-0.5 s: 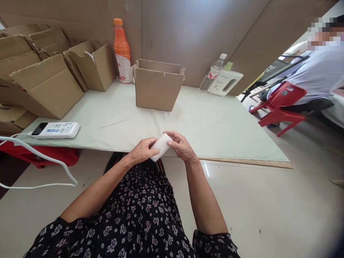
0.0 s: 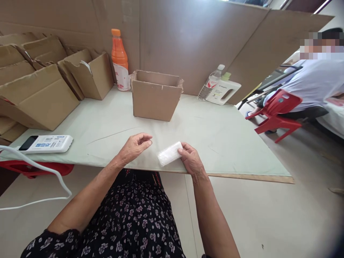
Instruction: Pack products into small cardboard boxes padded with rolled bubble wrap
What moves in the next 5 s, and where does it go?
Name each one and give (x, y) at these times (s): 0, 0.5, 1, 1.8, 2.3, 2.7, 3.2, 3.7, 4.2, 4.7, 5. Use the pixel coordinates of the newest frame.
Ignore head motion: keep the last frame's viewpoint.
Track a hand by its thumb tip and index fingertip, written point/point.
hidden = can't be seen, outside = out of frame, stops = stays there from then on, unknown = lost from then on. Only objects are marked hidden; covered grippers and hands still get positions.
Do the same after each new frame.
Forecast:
rolled white bubble wrap: (170, 153) (170, 159) (167, 158) (167, 155) (166, 150) (191, 79) (181, 81) (174, 86) stops
left hand: (152, 142)/(152, 139) (147, 122)/(150, 111) (149, 120)/(152, 113) (147, 110)/(149, 101) (139, 90)/(141, 77) (135, 101)/(141, 96) (134, 102)/(140, 96) (134, 103)/(140, 96) (135, 103)/(140, 96) (133, 102)/(130, 92) (140, 106)/(138, 97)
right hand: (178, 149)/(176, 146) (177, 152)/(176, 149) (174, 150)/(173, 149) (173, 146)/(172, 147) (173, 141)/(171, 142) (198, 74)/(206, 67) (180, 78)/(182, 75) (175, 87)/(175, 85) (176, 88)/(178, 91) (186, 94)/(188, 93) (169, 107)/(172, 104)

